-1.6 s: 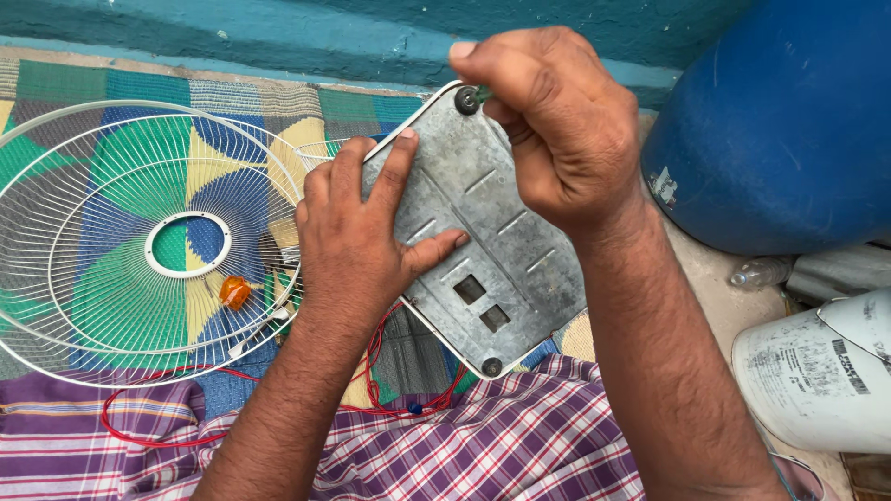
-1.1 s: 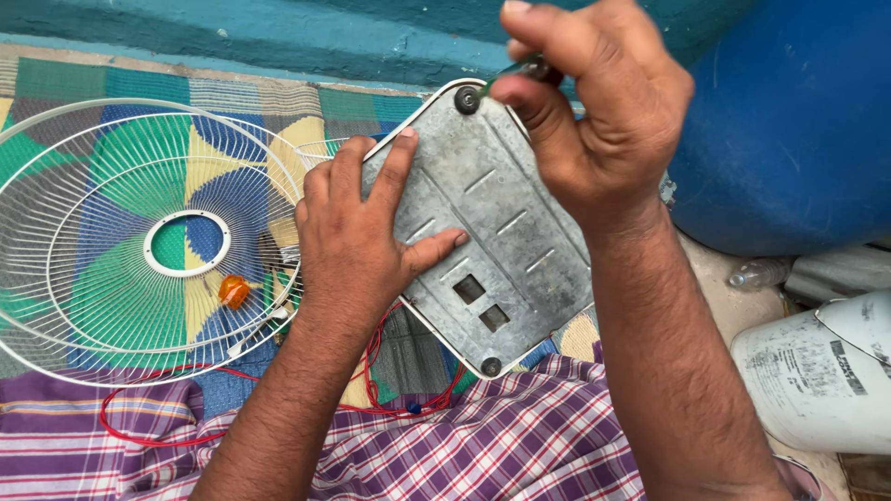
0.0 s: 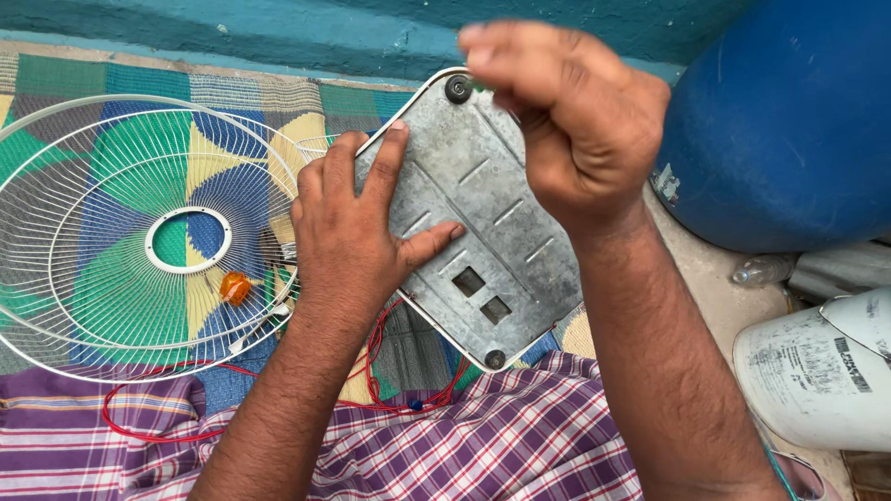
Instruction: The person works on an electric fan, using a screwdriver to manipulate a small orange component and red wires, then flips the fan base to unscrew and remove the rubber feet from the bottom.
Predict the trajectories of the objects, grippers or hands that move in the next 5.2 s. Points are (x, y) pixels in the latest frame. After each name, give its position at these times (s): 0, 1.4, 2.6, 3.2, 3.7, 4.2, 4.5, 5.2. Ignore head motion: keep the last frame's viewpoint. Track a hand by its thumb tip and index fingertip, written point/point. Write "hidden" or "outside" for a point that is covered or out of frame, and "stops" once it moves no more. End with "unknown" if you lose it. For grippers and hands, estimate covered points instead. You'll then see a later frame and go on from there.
left hand: (458, 237)/(400, 130) (509, 275)/(435, 138) (571, 357)/(470, 196) (479, 268)/(404, 134) (483, 268)/(413, 146) stops
right hand: (500, 72)/(481, 62) (435, 89)/(451, 59) (456, 73)/(480, 33) (454, 84)/(484, 33) (458, 86)/(475, 45) (473, 67)/(483, 35) (431, 97)/(444, 66) (458, 75)/(481, 35)

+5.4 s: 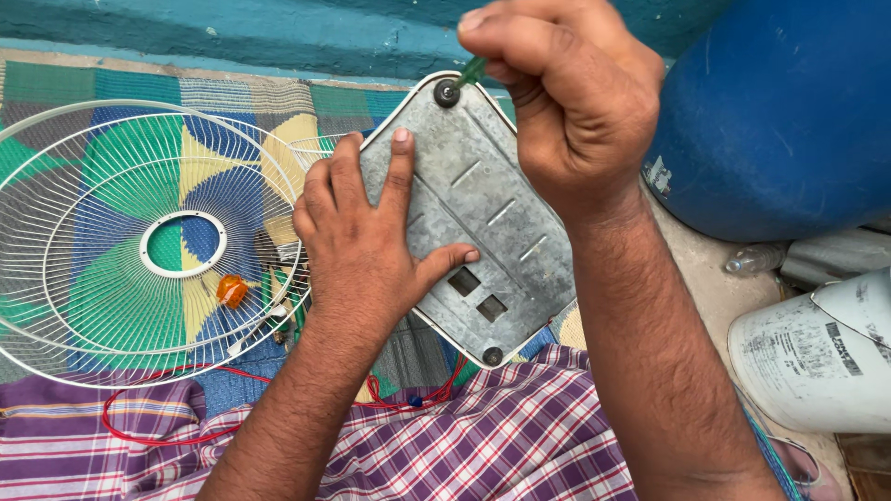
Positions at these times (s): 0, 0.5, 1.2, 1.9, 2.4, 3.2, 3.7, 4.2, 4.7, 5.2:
green-handled screwdriver: (476, 67) (475, 71) (471, 69) (478, 69) (483, 70) (477, 117) (477, 105) (520, 119) (530, 331) (412, 362)
black rubber foot: (447, 93) (447, 93) (447, 93) (447, 93) (447, 93) (448, 95) (449, 96) (459, 103) (482, 311) hidden
right hand: (483, 36)/(477, 32) (465, 55)/(482, 27) (443, 105)/(460, 76) (445, 102)/(464, 64) (495, 73)/(484, 43) (456, 116)/(453, 91) (446, 110)/(450, 86) (464, 122)/(470, 89) (512, 299)/(483, 299) (380, 387)/(386, 383)

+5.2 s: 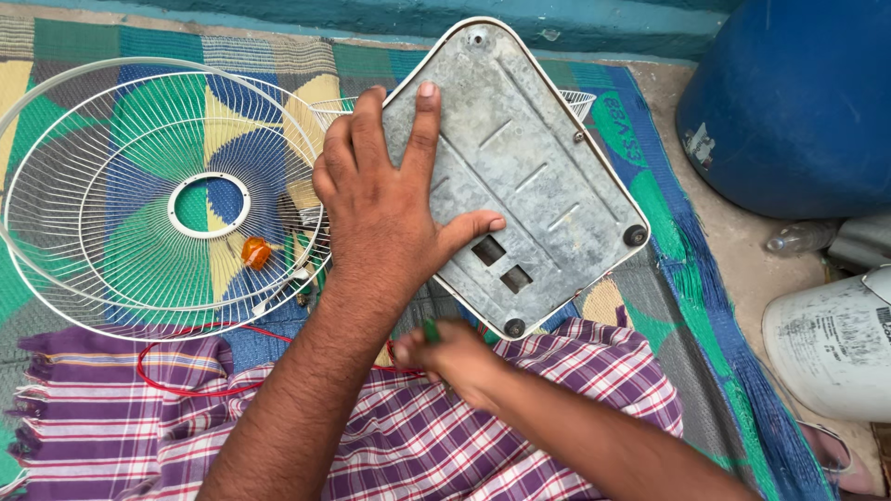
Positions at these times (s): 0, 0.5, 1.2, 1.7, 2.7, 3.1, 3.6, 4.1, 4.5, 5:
green-handled screwdriver: (432, 333) (438, 377) (452, 468) (649, 233) (709, 140) (661, 165) (658, 167) (644, 166) (637, 162) (617, 142)
fan base with metal bottom plate: (490, 178) (490, 177) (486, 186) (489, 175) (477, 187) (469, 181) stops
left hand: (504, 229)/(431, 94) (501, 226)/(424, 93) (493, 234)/(426, 99) (493, 217)/(464, 140) (557, 285)/(550, 198) stops
right hand: (399, 355)/(405, 352) (340, 283)/(346, 264) (456, 490)/(418, 450) (610, 218)/(628, 194) (693, 156)/(731, 134) (646, 173)/(749, 160) (635, 175)/(729, 169) (628, 178)/(711, 165) (612, 174)/(691, 163) (582, 171)/(648, 127)

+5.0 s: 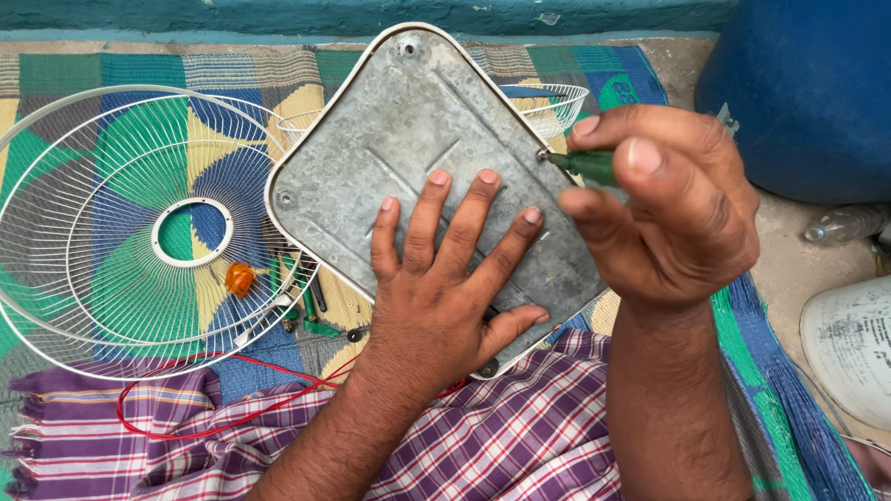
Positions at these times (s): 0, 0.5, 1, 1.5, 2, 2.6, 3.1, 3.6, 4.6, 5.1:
green-handled screwdriver: (596, 167) (606, 152) (571, 165) (603, 161) (601, 163) (598, 165) (607, 158) (632, 161) (644, 160) (651, 159)
right hand: (559, 200)/(631, 151) (580, 175)/(643, 134) (608, 159)/(605, 178) (573, 190)/(637, 161) (583, 191)/(593, 187) (576, 194)/(624, 174) (606, 189)/(641, 151) (628, 174)/(670, 132) (605, 163)/(612, 154) (630, 170)/(701, 126)

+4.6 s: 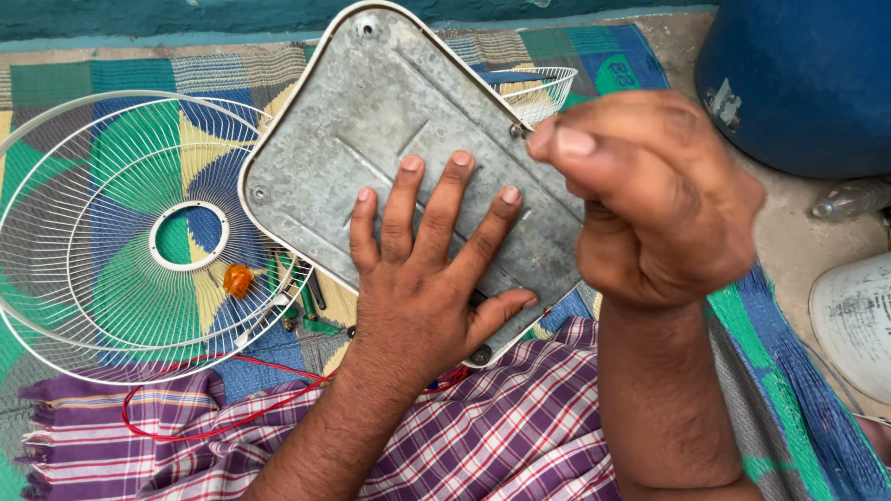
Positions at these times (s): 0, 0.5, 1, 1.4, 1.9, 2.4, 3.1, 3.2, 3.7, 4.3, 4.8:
green-handled screwdriver: (613, 137) (619, 136) (641, 130) (616, 132) (616, 132) (606, 136) (579, 169) (586, 162) (619, 128) (558, 153) (564, 150)
right hand: (574, 143)/(578, 132) (601, 149)/(669, 96) (672, 150)/(717, 113) (642, 148)/(693, 96) (638, 148)/(681, 99) (625, 156)/(658, 111) (555, 159)/(582, 138) (550, 170)/(571, 146) (620, 143)/(690, 102) (540, 183)/(597, 144) (563, 196)/(599, 135)

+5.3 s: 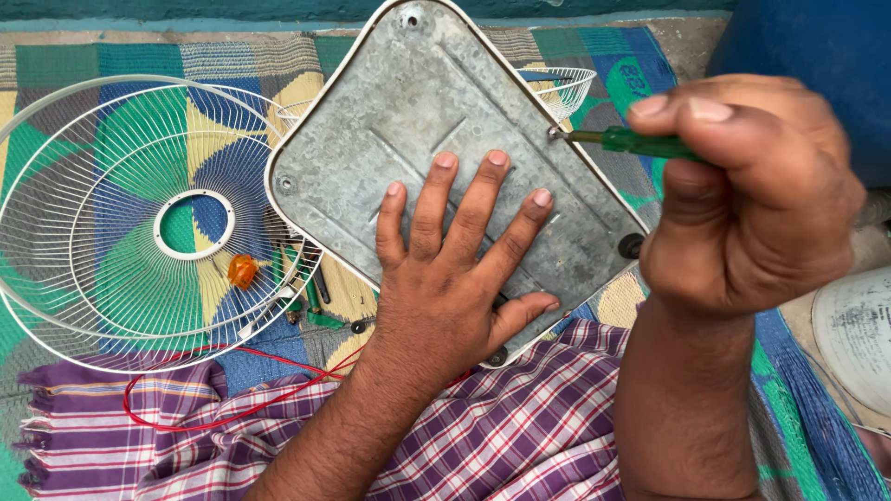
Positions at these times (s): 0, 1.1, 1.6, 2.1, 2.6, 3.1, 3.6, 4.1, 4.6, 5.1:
green-handled screwdriver: (640, 142) (643, 136) (623, 152) (644, 148) (762, 139) (583, 174) (577, 178) (652, 187) (589, 292) (415, 343)
small metal screw: (554, 134) (554, 134) (554, 134) (554, 134) (554, 134) (556, 134) (551, 134) (576, 143) hidden hidden
left hand: (562, 305)/(543, 199) (560, 306)/(541, 199) (561, 307)/(542, 200) (563, 308)/(543, 201) (563, 306)/(547, 200) (564, 306)/(542, 200) (564, 305)/(542, 199) (549, 298)/(529, 192) (485, 283)/(502, 215) (459, 287)/(483, 229)
right hand: (618, 167)/(676, 125) (672, 140)/(711, 105) (612, 176)/(677, 145) (575, 157)/(734, 121) (615, 144)/(712, 101) (540, 139)/(566, 137) (556, 140)/(566, 133) (585, 149)/(595, 142) (534, 302)/(524, 294) (388, 356)/(388, 356)

